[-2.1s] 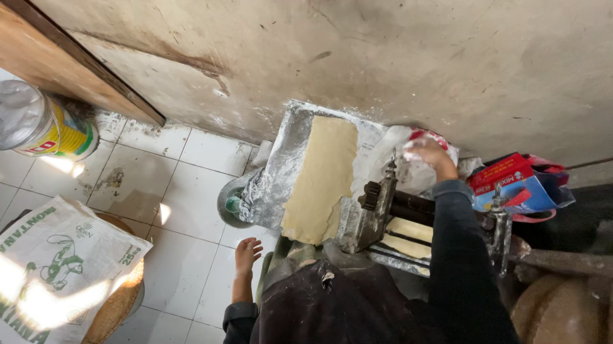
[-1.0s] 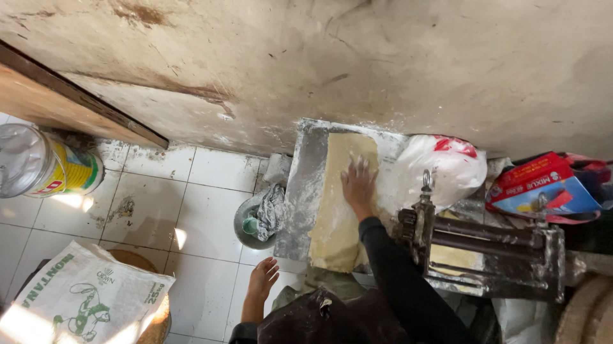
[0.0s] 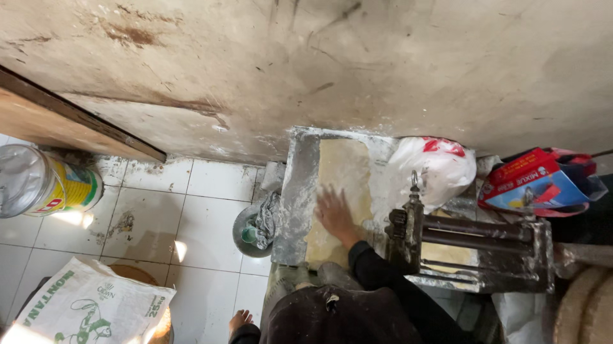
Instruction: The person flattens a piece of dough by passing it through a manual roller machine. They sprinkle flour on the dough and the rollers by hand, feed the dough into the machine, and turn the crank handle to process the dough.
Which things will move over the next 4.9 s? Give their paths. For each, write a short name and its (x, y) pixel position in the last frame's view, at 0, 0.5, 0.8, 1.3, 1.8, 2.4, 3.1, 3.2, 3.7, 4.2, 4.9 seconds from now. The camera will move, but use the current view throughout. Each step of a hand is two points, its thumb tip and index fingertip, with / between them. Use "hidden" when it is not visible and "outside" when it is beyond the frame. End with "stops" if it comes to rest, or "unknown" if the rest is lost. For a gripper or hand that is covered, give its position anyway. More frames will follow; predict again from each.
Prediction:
pale yellow dough piece: (447, 255) (447, 255) (447, 255) (446, 259) (455, 249) (516, 284) (504, 223) (509, 225) (504, 236) (485, 262) (436, 256)
metal crank handle: (563, 256) (563, 256) (563, 256) (563, 256) (563, 256) (571, 247) (529, 285) (545, 293) outside (578, 207) (549, 200)
left hand: (240, 298)/(245, 296) (279, 300)/(284, 294) (305, 323)/(300, 319) (413, 319)/(411, 317) (447, 260)/(441, 232) (523, 295)/(523, 283) (507, 221)/(508, 214) (509, 225)/(510, 216) (507, 238)/(504, 229) (491, 299)/(492, 278) (409, 233)/(416, 231)
right hand: (317, 210)/(319, 194) (342, 281)/(344, 266) (397, 296)/(395, 288) (462, 235)/(475, 230) (459, 265)/(455, 256) (609, 250)/(604, 245) (536, 302)/(547, 300) (560, 308)/(565, 302) outside (597, 202)/(598, 197) (566, 198)/(563, 193)

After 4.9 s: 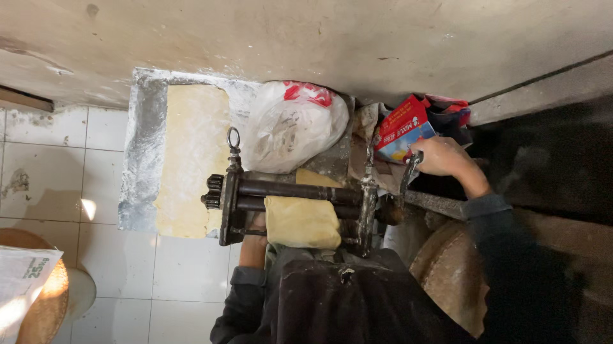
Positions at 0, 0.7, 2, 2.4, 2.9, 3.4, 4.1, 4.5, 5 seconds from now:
metal crank handle: (414, 161) (386, 184) (386, 202) (417, 267) (391, 208) (445, 234) (411, 288) (424, 176) (393, 264)
left hand: (269, 200)/(280, 198) (281, 223)/(283, 219) (271, 211)/(275, 198) (270, 208)/(275, 199) (266, 210)/(270, 198) (275, 204)/(277, 193) stops
right hand: (418, 162)/(418, 156) (384, 185)/(384, 179) (379, 197)/(385, 201) (417, 275)/(435, 271) (389, 187)/(395, 193) (460, 222)/(466, 233) (406, 287)/(423, 292) (433, 172)/(434, 168) (396, 275)/(405, 278)

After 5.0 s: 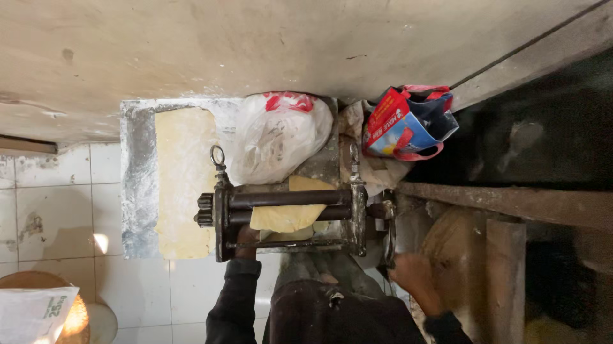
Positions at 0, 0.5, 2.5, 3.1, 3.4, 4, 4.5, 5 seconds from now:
pale yellow dough piece: (285, 221) (285, 216) (305, 266) (246, 299) (142, 304) (142, 191) (167, 204) (152, 207)
metal crank handle: (390, 257) (392, 151) (379, 205) (386, 211) stops
left hand: (265, 215)/(270, 205) (261, 213)/(268, 204) (332, 266)/(332, 264) (252, 289)/(263, 274) (100, 302)/(127, 285) (123, 211)/(131, 211) (149, 232)/(151, 231) (152, 218)/(136, 201)
right hand: (393, 267)/(402, 269) (395, 144)/(397, 144) (372, 201)/(368, 192) (277, 309)/(264, 287) (152, 302)/(152, 291) (163, 218)/(168, 213) (190, 225)/(194, 218) (136, 213)/(129, 194)

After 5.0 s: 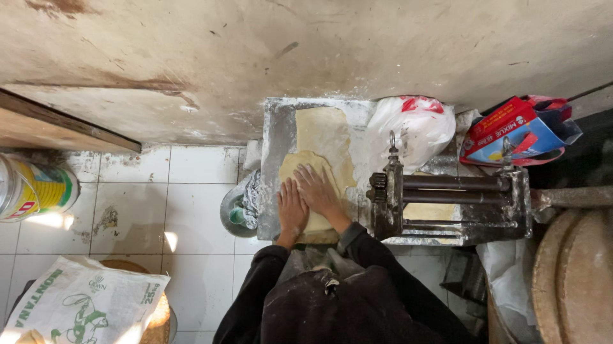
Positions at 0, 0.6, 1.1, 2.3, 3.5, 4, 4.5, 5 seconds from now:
pale yellow dough piece: (308, 186) (307, 188) (310, 189) (485, 172) (483, 217) (423, 210) (411, 222) (414, 232)
metal crank handle: (539, 200) (539, 200) (539, 200) (527, 205) outside outside outside (514, 169)
left hand: (302, 198)/(293, 180) (310, 228)/(303, 207) (309, 226)/(308, 215) (485, 168)/(490, 159) (483, 237)/(487, 224) (399, 214)/(393, 205) (390, 209)/(384, 206) (388, 220)/(383, 215)
right hand: (298, 190)/(296, 172) (312, 203)/(314, 183) (311, 235)/(312, 214) (525, 208)/(525, 201) outside outside outside (512, 155)/(516, 156)

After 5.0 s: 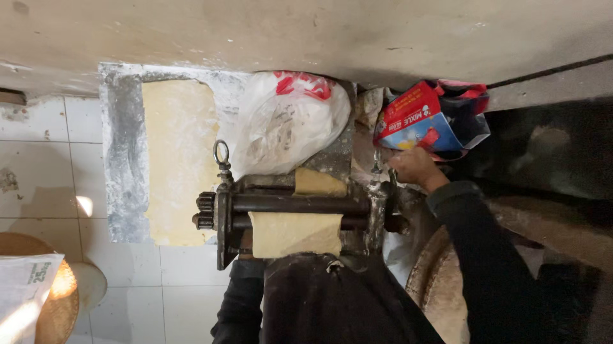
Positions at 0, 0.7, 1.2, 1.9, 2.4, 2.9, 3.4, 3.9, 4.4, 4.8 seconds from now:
pale yellow dough piece: (296, 234) (288, 230) (289, 225) (293, 220) (286, 213) (291, 220) (291, 225) (296, 228) (298, 240) (298, 240)
metal crank handle: (393, 177) (396, 258) (420, 169) (441, 273) (394, 201) (463, 267) (400, 222) (489, 253) (410, 214) (479, 305)
left hand: (267, 222)/(265, 215) (261, 225)/(261, 217) (268, 218)/(268, 210) (285, 226)/(288, 218) (285, 231)/(289, 223) (288, 236)/(296, 226) (290, 256)/(293, 249) (300, 259)/(301, 253) (304, 268)/(303, 262) (305, 262)/(307, 254)
right hand: (394, 159)/(399, 159) (392, 260)/(403, 262) (436, 147)/(435, 162) (451, 253)/(462, 264) (385, 200)/(393, 203) (476, 218)/(471, 241) (387, 228)/(401, 231) (495, 198)/(488, 223) (395, 203)/(403, 206) (456, 256)/(460, 259)

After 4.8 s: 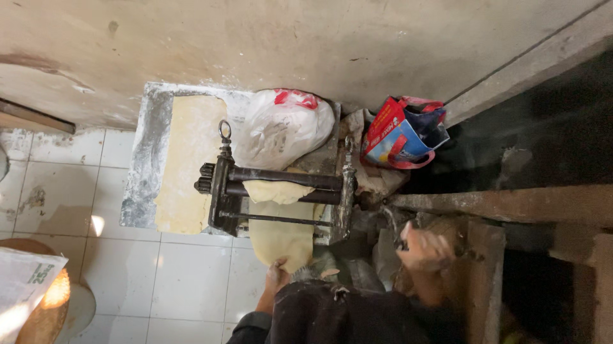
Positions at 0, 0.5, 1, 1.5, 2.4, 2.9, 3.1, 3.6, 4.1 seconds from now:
pale yellow dough piece: (281, 234) (280, 235) (281, 236) (280, 230) (166, 277) (139, 135) (173, 164) (177, 175) (177, 169)
metal crank handle: (399, 237) (366, 189) (402, 244) (371, 204) (364, 210) stops
left hand: (284, 254)/(287, 249) (275, 256)/(284, 253) (265, 254)/(276, 244) (258, 247)/(265, 240) (124, 281)/(146, 262) (92, 143)/(114, 139) (143, 188)/(155, 191) (167, 217)/(171, 229) (168, 231)/(177, 237)
right hand: (402, 231)/(406, 235) (372, 184)/(379, 187) (400, 245)/(409, 246) (367, 194)/(375, 186) (193, 284)/(191, 267) (132, 169)/(137, 157) (165, 199)/(171, 192) (172, 225)/(178, 208) (264, 130)/(267, 128)

